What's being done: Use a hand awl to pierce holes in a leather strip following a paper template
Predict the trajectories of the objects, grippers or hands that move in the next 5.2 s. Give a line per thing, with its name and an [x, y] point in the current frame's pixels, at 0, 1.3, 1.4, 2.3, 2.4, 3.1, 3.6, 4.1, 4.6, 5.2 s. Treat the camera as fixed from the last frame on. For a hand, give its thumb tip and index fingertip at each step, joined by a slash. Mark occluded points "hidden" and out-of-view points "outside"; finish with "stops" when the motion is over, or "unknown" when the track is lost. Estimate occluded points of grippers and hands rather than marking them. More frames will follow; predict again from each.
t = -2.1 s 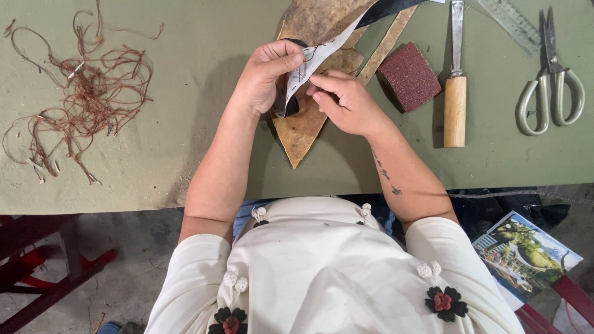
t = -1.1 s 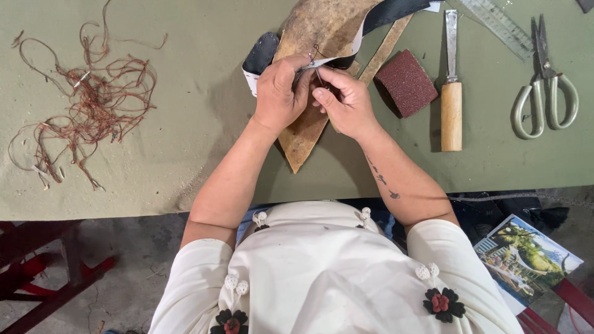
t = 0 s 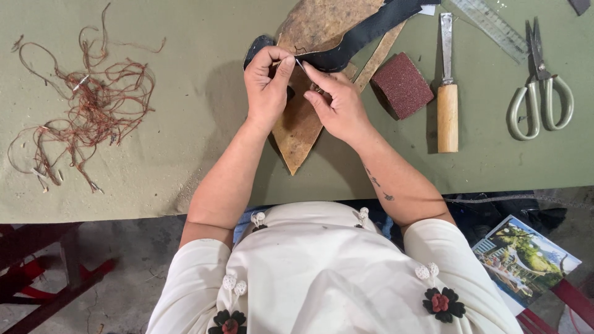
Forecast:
black leather strip with white paper template: [325, 58] [323, 44] [324, 48] [321, 42] [321, 42] [325, 56] [333, 48] [322, 42] [312, 44] [290, 52]
wooden-handled awl: [317, 88] [326, 86] [325, 86] [317, 86] [315, 91] [324, 80] [347, 94] [377, 83] [485, 84] [389, 82]
brown stitching thread: hidden [299, 52] [298, 55] [291, 52] [291, 52] [305, 57] [320, 59] [331, 49] [400, 46] [350, 63]
left hand: [290, 56]/[291, 63] [289, 52]/[292, 54] [291, 54]/[295, 55] [281, 49]/[289, 47] [281, 49]/[290, 46] [301, 62]/[305, 54] [303, 65]/[310, 57] [285, 54]/[289, 49] [276, 48]/[284, 40] [250, 45]/[257, 36]
right hand: [308, 95]/[306, 65] [316, 88]/[318, 65] [315, 91]/[316, 70] [315, 92]/[310, 81] [313, 96]/[305, 86] [319, 84]/[314, 76] [343, 67]/[335, 60] [374, 61]/[368, 43] [523, 49]/[520, 32] [391, 46]/[396, 29]

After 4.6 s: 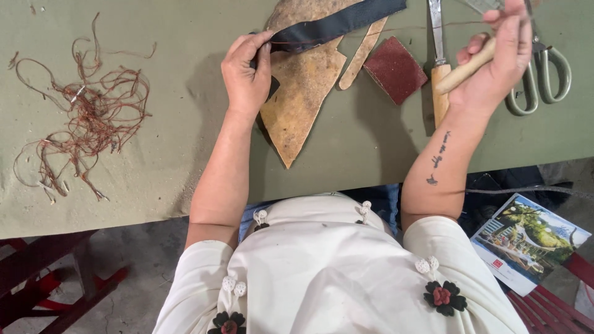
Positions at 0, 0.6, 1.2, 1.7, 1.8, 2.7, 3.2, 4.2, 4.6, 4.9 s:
black leather strip with white paper template: [302, 35] [280, 45] [271, 58] [312, 60] [329, 57] [318, 38] [317, 58] [280, 33] stops
wooden-handled awl: [478, 60] [381, 67] [326, 69] [335, 68] [352, 60] [387, 57] [355, 65] [312, 57] [303, 76] [303, 76]
brown stitching thread: [390, 30] [341, 53] [341, 60] stops
left hand: [266, 42]/[273, 33] [240, 41]/[246, 32] [264, 47]/[263, 40] [304, 95]/[309, 93] [318, 90]/[324, 70] [253, 54]/[253, 42] [305, 69]/[298, 31] [264, 44]/[268, 39] stops
right hand: [514, 21]/[510, 4] [380, 30]/[384, 12] [306, 70]/[303, 52] [311, 70]/[324, 22] [325, 57]/[342, 23] [389, 19]/[410, 2] [336, 51]/[343, 28] [307, 68]/[308, 33] [300, 86]/[292, 58] [300, 86]/[292, 58]

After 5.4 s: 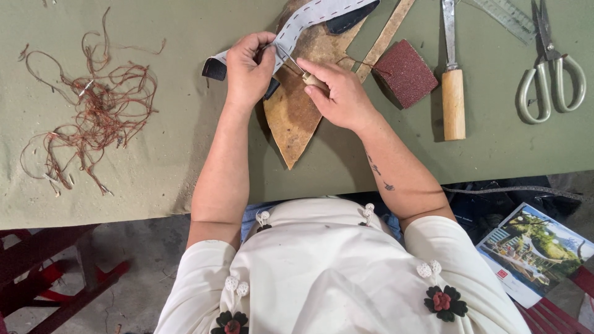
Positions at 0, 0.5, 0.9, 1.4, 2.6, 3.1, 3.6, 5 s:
black leather strip with white paper template: [290, 33] [290, 33] [291, 33] [291, 35] [300, 51] [301, 49] [309, 40] [307, 51]
wooden-handled awl: [310, 79] [311, 78] [311, 79] [311, 79] [312, 78] [309, 81] [339, 53] [307, 78]
brown stitching thread: [358, 62] [358, 62] [358, 62] [357, 60] [354, 63] [344, 61] [253, 14] [223, 31]
left hand: [271, 47]/[278, 41] [272, 46]/[274, 43] [271, 46]/[274, 47] [275, 50]/[279, 54] [291, 61]/[287, 67] [269, 39]/[268, 47] [190, 24]/[190, 18] [289, 62]/[289, 61]
right hand: [308, 87]/[299, 60] [308, 88]/[300, 61] [309, 86]/[300, 60] [309, 85]/[299, 61] [306, 85]/[298, 64] [304, 88]/[298, 68] [331, 54]/[336, 29] [303, 86]/[301, 63]

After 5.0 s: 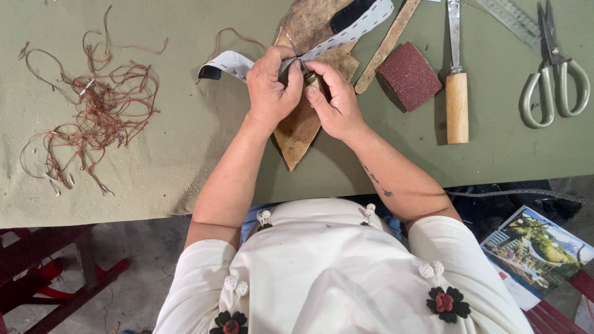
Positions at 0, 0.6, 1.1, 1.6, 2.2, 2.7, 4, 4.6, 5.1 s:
black leather strip with white paper template: [311, 53] [305, 46] [301, 41] [300, 40] [297, 43] [298, 43] [299, 49] [297, 54] [307, 52]
wooden-handled awl: [311, 80] [308, 80] [310, 82] [313, 83] [314, 90] [316, 90] [315, 88] [316, 92] [329, 98]
left hand: [293, 63]/[293, 63] [282, 47]/[284, 56] [274, 44]/[275, 54] [272, 44]/[273, 55] [273, 45]/[274, 56] [275, 44]/[275, 53] [285, 50]/[282, 60] [285, 55]/[285, 59] [293, 54]/[294, 54]
right hand: [307, 88]/[304, 65] [305, 85]/[300, 65] [308, 89]/[302, 65] [309, 89]/[304, 67] [308, 92]/[300, 80] [310, 89]/[302, 80] [309, 94]/[299, 67] [309, 97]/[298, 68] [319, 81]/[306, 63]

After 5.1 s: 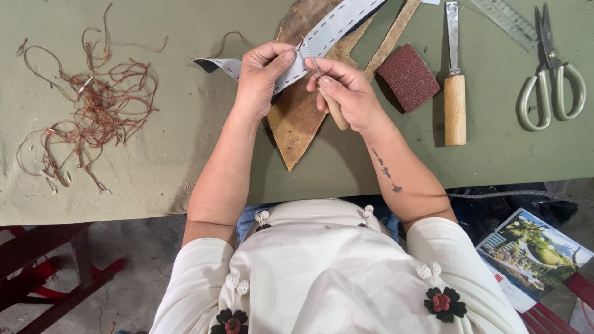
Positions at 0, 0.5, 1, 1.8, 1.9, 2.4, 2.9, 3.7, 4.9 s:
black leather strip with white paper template: [308, 51] [319, 49] [316, 55] [320, 69] [319, 70] [240, 11] [296, 47] [289, 64] [297, 50]
wooden-handled awl: [329, 97] [328, 75] [358, 79] [395, 56] [396, 56] [406, 59] [317, 102] [327, 107] [327, 87]
brown stitching thread: [232, 32] [239, 35] [325, 56] [344, 49] [345, 50] [357, 41] [316, 19] stops
left hand: [293, 53]/[295, 54] [310, 66]/[309, 67] [302, 66]/[303, 71] [300, 72]/[299, 76] [302, 77]/[302, 79] [233, 31]/[227, 24] [308, 71]/[299, 59] [268, 41]/[267, 44] [298, 61]/[297, 59]
right hand: [320, 80]/[307, 63] [321, 75]/[315, 53] [354, 50]/[351, 28] [412, 24]/[419, 2] [416, 23]/[419, 4] [423, 20]/[425, 4] [288, 113]/[302, 86] [302, 115]/[294, 92] [297, 101]/[313, 49]

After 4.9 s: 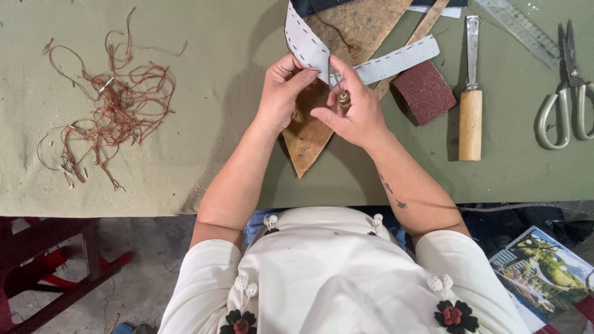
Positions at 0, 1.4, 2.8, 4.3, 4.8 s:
black leather strip with white paper template: [316, 59] [317, 68] [341, 68] [335, 76] [326, 74]
wooden-handled awl: [343, 97] [350, 77] [339, 101] [353, 80] [353, 77]
brown stitching thread: [336, 32] [336, 32] [322, 41] [331, 76] [295, 64]
left hand: [316, 71]/[315, 68] [313, 66]/[314, 63] [311, 79]/[307, 69] [325, 74]/[328, 73] [257, 49]/[267, 47]
right hand: [313, 110]/[331, 59] [341, 81]/[348, 47] [321, 106]/[328, 102] [337, 81]/[343, 80] [335, 81]/[343, 78]

